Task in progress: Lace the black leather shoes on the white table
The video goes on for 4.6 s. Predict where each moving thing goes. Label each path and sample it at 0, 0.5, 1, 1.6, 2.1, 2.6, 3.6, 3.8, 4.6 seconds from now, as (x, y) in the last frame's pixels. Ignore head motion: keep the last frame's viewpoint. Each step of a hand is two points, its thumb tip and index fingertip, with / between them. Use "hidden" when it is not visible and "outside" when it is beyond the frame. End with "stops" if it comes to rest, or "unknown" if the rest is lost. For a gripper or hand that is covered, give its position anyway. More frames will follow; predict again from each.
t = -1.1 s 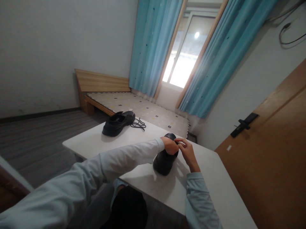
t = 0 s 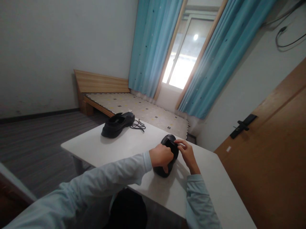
black shoelace: (138, 126) (138, 126) (138, 126) (136, 125) (144, 130) (150, 147) (148, 150) stops
left hand: (169, 172)/(166, 160) (167, 174)/(164, 161) (172, 168)/(165, 164) (150, 133)/(149, 126) (156, 144)/(158, 143) (153, 134)/(151, 134) (151, 134)/(147, 136) (152, 134)/(151, 131) (157, 137)/(156, 134)
right hand: (178, 146)/(175, 143) (178, 147)/(174, 143) (178, 146)/(174, 143) (178, 146)/(174, 143) (178, 146)/(174, 143) (177, 145)/(173, 142) (175, 145)/(172, 143) (175, 145)/(172, 143) (172, 146)/(170, 138)

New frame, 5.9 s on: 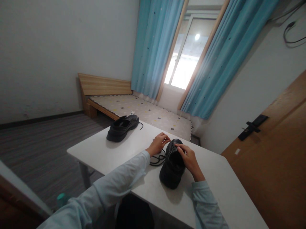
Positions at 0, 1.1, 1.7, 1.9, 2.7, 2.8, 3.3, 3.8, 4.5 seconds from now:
left hand: (170, 140)/(170, 142) (171, 143)/(170, 142) (171, 143)/(172, 143) (171, 143)/(172, 143) (172, 143)/(174, 142) (172, 143)/(174, 143) (173, 143)/(176, 143) (174, 143)/(177, 141) (176, 145)/(178, 144)

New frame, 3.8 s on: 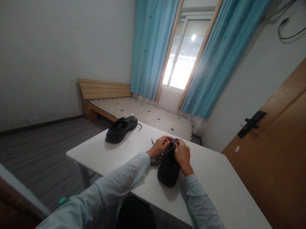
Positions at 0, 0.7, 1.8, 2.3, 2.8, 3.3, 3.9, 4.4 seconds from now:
black shoelace: (156, 159) (156, 159) (157, 145) (155, 145) (155, 145) (159, 158) (155, 154) (159, 150)
left hand: (170, 142)/(174, 140) (173, 144)/(175, 143) (182, 146)/(184, 146) (182, 147)/(182, 148) (181, 147)/(183, 146) (180, 143)/(181, 142) (153, 141)/(151, 138) (164, 133)/(163, 133)
right hand: (177, 144)/(175, 145) (177, 143)/(175, 143) (187, 149)/(186, 146) (188, 150)/(187, 146) (183, 147)/(184, 151) (184, 148)/(185, 153) (185, 147)/(186, 151) (206, 142)/(206, 146)

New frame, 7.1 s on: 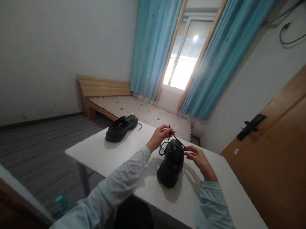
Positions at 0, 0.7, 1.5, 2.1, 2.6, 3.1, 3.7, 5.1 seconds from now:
black shoelace: (173, 139) (180, 141) (166, 140) (168, 131) (183, 115) (190, 110) (196, 114) (162, 148)
left hand: (171, 129)/(169, 130) (171, 129)/(169, 130) (168, 125)/(165, 127) (179, 114)/(175, 111) (190, 81)/(189, 83) (204, 68)/(203, 73) (216, 78)/(214, 80) (166, 141)/(167, 141)
right hand: (185, 153)/(184, 149) (196, 142)/(195, 142) (174, 147)/(179, 143) (173, 147)/(181, 142) (173, 147)/(184, 140) (172, 148)/(184, 141) (173, 147)/(184, 141) (174, 148)/(174, 146)

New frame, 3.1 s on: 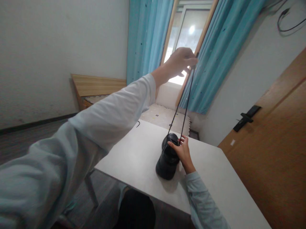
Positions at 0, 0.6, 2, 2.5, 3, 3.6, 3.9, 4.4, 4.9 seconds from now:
black shoelace: (184, 104) (190, 107) (159, 143) (157, 144) stops
left hand: (196, 60)/(194, 65) (208, 69)/(206, 72) (163, 136)/(164, 136) (164, 138)/(165, 138) (165, 139)/(166, 139) (166, 140)/(167, 139) (167, 140)/(168, 139) (165, 140)/(168, 139) (164, 140)/(167, 138)
right hand: (169, 142)/(181, 135) (170, 141)/(181, 135) (171, 142)/(171, 140) (174, 140)/(170, 139) (170, 142)/(169, 140) (171, 145)/(169, 143) (173, 145)/(169, 141) (173, 146)/(170, 140) (172, 144)/(169, 142)

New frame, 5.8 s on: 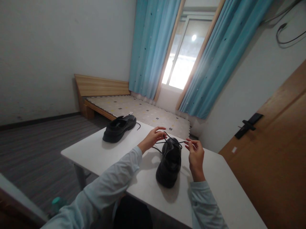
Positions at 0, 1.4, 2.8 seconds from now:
black shoelace: (170, 140) (192, 149) (178, 147)
left hand: (164, 134)/(166, 130) (176, 152)/(179, 150) (176, 151)/(178, 145)
right hand: (189, 141)/(189, 143) (228, 144)/(230, 143) (181, 148)/(180, 146)

